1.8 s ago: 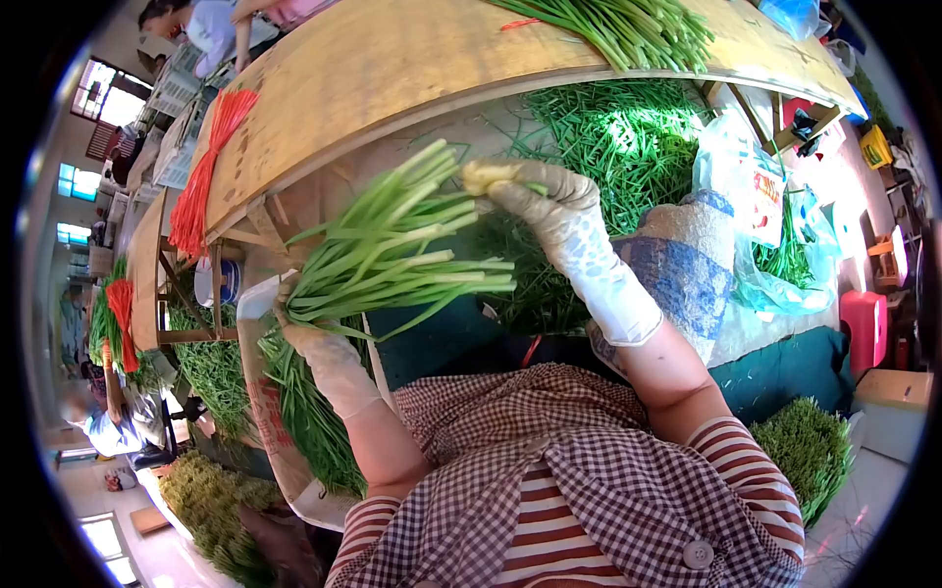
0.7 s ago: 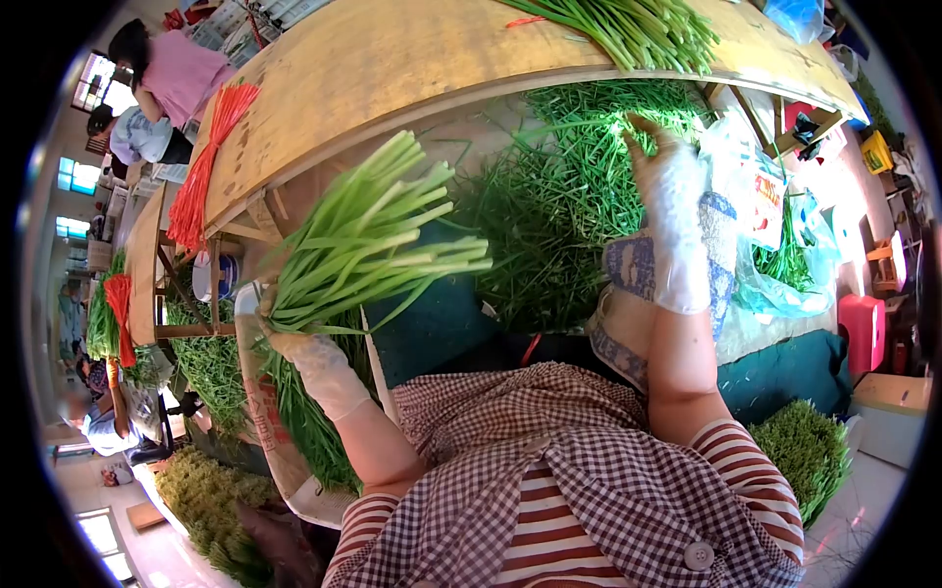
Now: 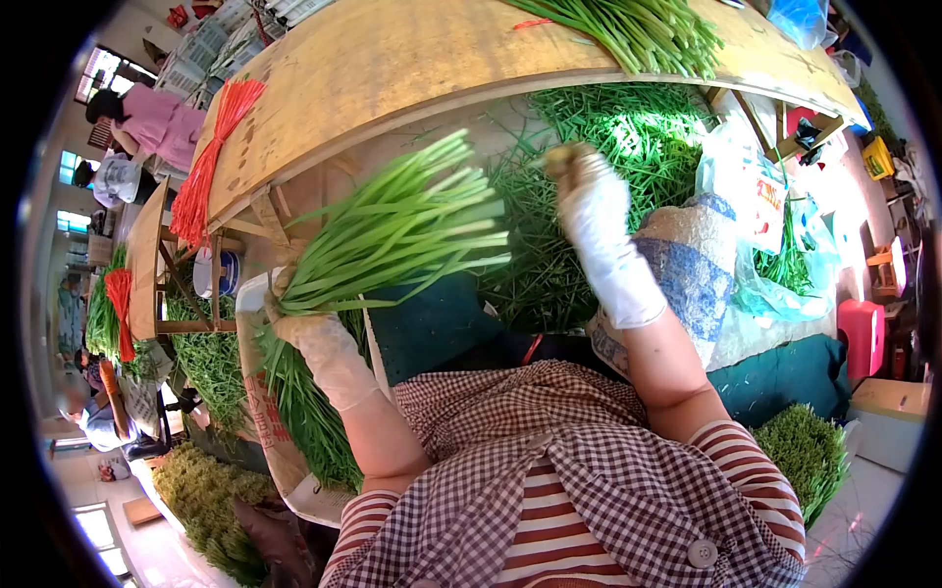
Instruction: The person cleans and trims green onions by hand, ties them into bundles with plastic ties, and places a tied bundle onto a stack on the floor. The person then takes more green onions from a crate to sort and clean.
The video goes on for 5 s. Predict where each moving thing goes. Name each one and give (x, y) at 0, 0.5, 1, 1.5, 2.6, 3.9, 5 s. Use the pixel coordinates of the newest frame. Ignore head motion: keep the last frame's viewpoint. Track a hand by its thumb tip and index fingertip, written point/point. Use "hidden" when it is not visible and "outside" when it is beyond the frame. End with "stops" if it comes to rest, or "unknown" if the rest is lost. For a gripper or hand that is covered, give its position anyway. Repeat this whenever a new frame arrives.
bunch of green onions: (380, 235) (371, 227) (359, 218) (361, 285) (357, 287) (375, 276) (374, 258)
left hand: (266, 295)/(274, 296) (264, 296)/(272, 291) (251, 295)/(254, 283) (291, 297)/(280, 269) (328, 299)/(295, 277) (234, 305)/(249, 308) (281, 165)/(290, 170)
right hand: (561, 154)/(556, 152) (479, 246)/(468, 226) (454, 283)/(433, 250) (570, 152)/(562, 148) (491, 261)/(471, 264) (493, 230)/(493, 230) (458, 367)/(434, 314)

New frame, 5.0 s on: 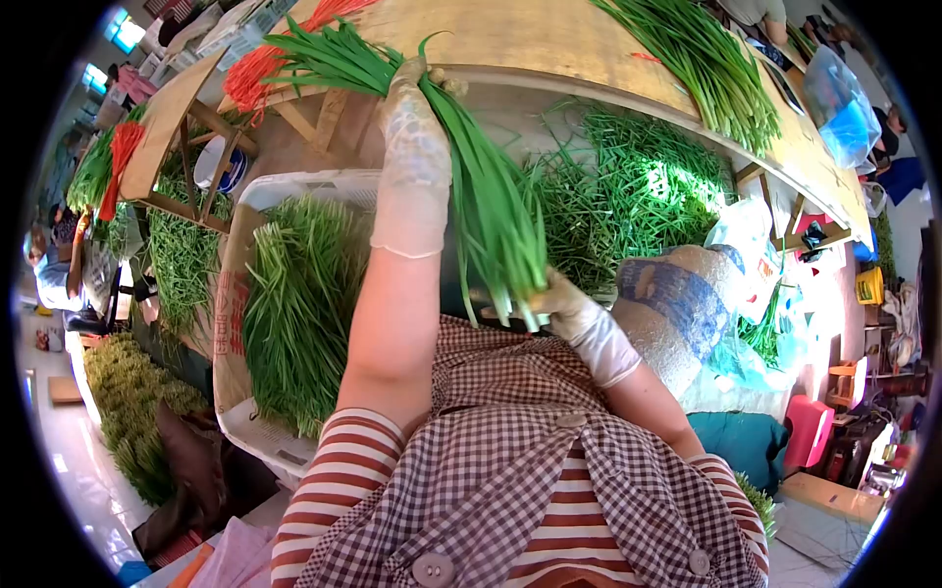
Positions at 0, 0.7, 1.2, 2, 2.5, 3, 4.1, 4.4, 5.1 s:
bunch of green onions: (474, 173) (422, 139) hidden (520, 18) (524, 26) (522, 31) (538, 34) (540, 44) (536, 60)
left hand: (418, 57)/(423, 66) (274, 52)/(296, 50) (437, 91)/(462, 84) (564, 77)/(572, 79) (583, 106)/(579, 96) (582, 109)/(578, 107) (585, 128)/(586, 123) (569, 165)/(563, 146) (572, 181)/(564, 154)
right hand: (519, 298)/(492, 251) (600, 254)/(606, 205) unknown

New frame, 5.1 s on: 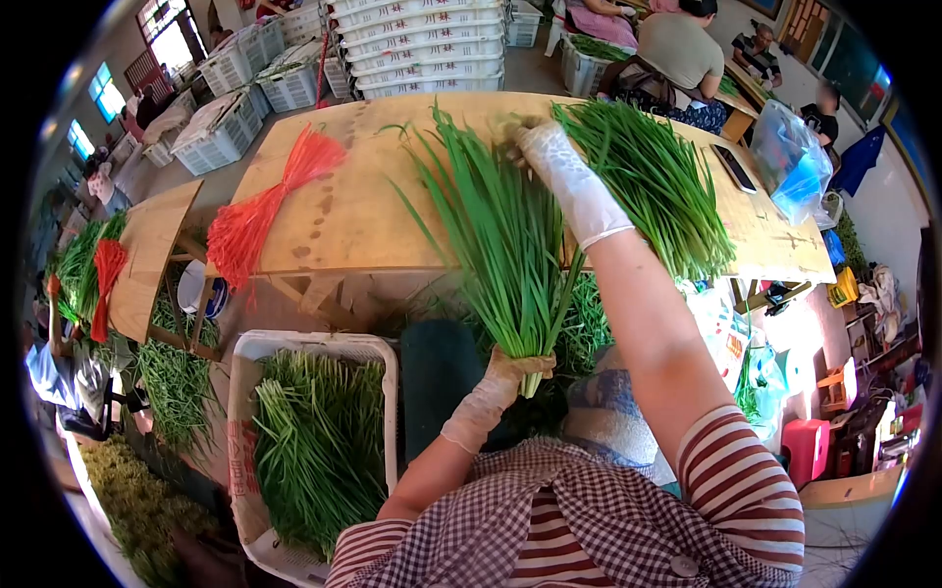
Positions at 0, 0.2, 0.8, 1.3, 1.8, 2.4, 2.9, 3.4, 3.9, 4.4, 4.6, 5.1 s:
bunch of green onions: (508, 243) (510, 248) (484, 250) (507, 259) (526, 251) (512, 251) (489, 247) (465, 245) (480, 243) (482, 240) (481, 241) (454, 238)
left hand: (549, 362)/(540, 333) (551, 365)/(543, 337) (520, 358)/(540, 330) (543, 333)/(547, 320) (573, 317)/(573, 298) (559, 308)/(567, 305) (555, 304)/(554, 296) (536, 296)/(534, 286) (540, 295)/(532, 280) (539, 300)/(530, 283) (535, 297)/(533, 285) (514, 286)/(514, 273)
right hand: (501, 125)/(503, 133) (486, 161)/(503, 151) (652, 277)/(638, 287) (540, 389)/(530, 377) (604, 338)/(595, 325) (587, 342)/(578, 340) (585, 332)/(583, 333) (595, 375)/(600, 373) (551, 343)/(562, 336) (551, 334)/(557, 328) (559, 324)/(559, 318) (608, 415)/(608, 409)

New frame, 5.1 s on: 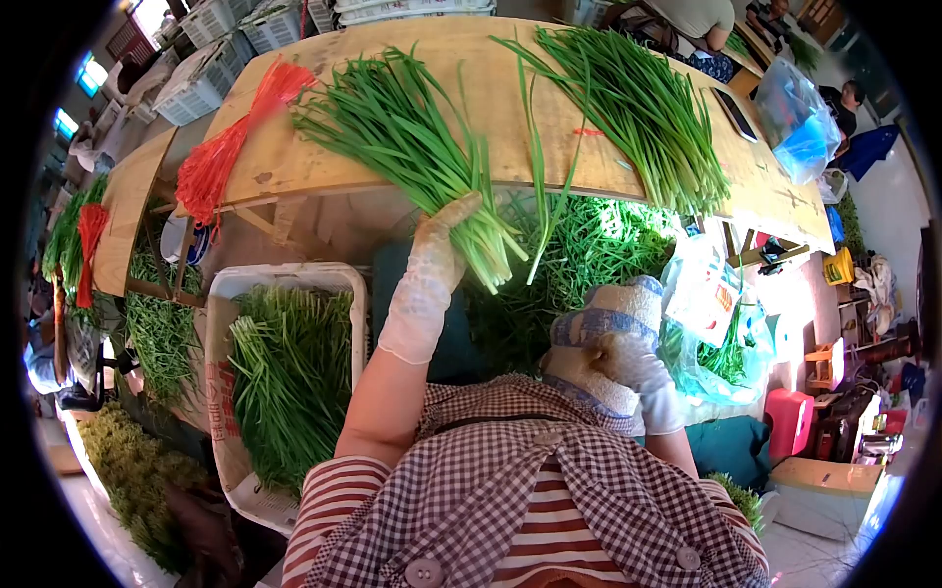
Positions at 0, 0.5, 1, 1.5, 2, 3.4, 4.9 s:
bunch of green onions: (409, 147) (414, 146) (419, 146) (434, 143) (437, 145) (437, 142) (756, 57)
left hand: (472, 197)/(476, 186) (478, 206)/(470, 190) (477, 207)/(478, 198) (506, 215)/(506, 198) (491, 218)/(495, 206) (527, 227)/(540, 219) (638, 49)/(632, 48)
right hand: (582, 352)/(583, 346) (597, 254)/(592, 243) (593, 288)/(598, 271) (508, 264)/(527, 247) (524, 245)/(523, 236) (520, 244)/(556, 198) (755, 106)/(764, 86)

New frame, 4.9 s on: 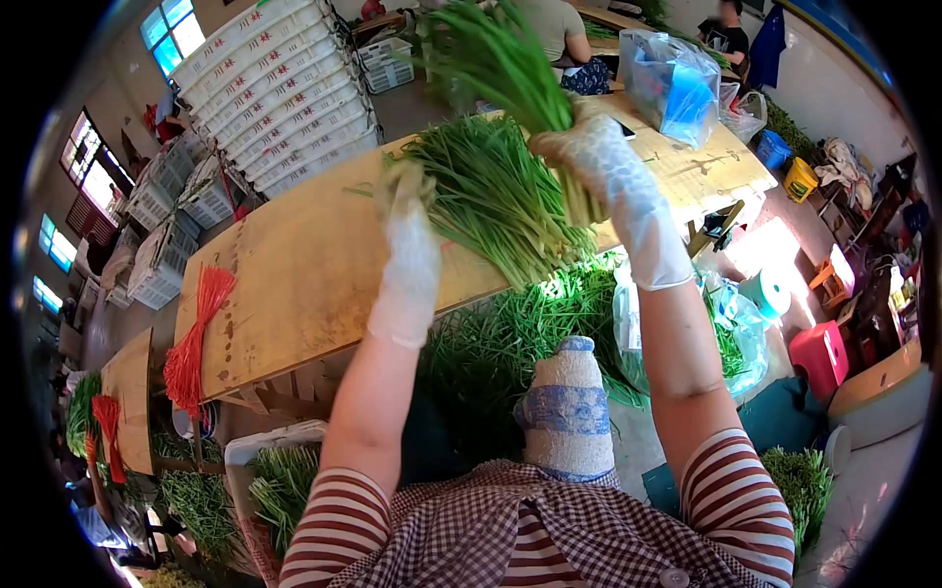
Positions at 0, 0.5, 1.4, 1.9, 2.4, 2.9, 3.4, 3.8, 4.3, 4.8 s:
large bundle of green onions: (493, 191) (485, 173) (482, 185) (494, 199) (493, 198) (483, 202) (486, 194) (479, 201) stops
red plastic tie: hidden hidden (449, 244) hidden hidden hidden (501, 203) (473, 197) stops
left hand: (409, 168)/(413, 164) (480, 193)/(478, 195) (442, 254)/(431, 253) (458, 250)/(456, 234) (436, 223)/(439, 227) (513, 226)/(477, 210) (494, 217)/(477, 200) (475, 206)/(471, 197) (471, 203)/(469, 189) (472, 206)/(465, 190)
right hand: (536, 143)/(552, 104) (489, 249)/(510, 189) (489, 228)/(506, 167) (590, 189)/(595, 179) (571, 175)/(568, 175) (518, 207)/(520, 202) (497, 213)/(499, 209) (483, 203)/(489, 195) stops

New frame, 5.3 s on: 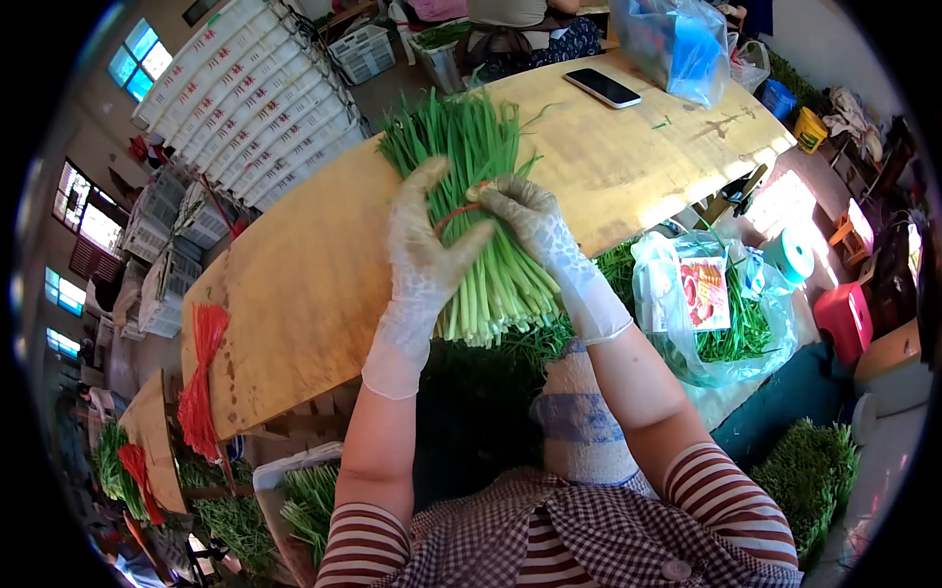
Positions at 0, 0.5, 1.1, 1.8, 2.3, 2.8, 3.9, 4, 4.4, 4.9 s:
large bundle of green onions: (474, 209) (468, 214) (337, 331) (156, 276) (184, 288) (299, 309) (307, 290) (298, 301) (315, 288) (324, 256)
red plastic tie: (462, 209) (468, 211) (347, 253) (190, 327) (210, 391) (280, 342) (249, 316) (246, 313) hidden hidden
left hand: (482, 212)/(438, 157) (434, 221)/(402, 202) (374, 429)/(360, 362) (153, 287)/(133, 238) (146, 303)/(137, 182) (313, 396)/(272, 329) (303, 364)/(271, 334) (300, 357)/(280, 336) (300, 362)/(261, 319) (288, 321)/(276, 301)
right hand: (484, 192)/(479, 190) (548, 184)/(539, 185) (387, 430)/(409, 310) (172, 319)/(164, 230) (187, 329)/(199, 273) (323, 340)/(317, 307) (244, 302)/(247, 314) (243, 330)/(249, 341) (245, 309)/(246, 314) (240, 313)/(249, 316)

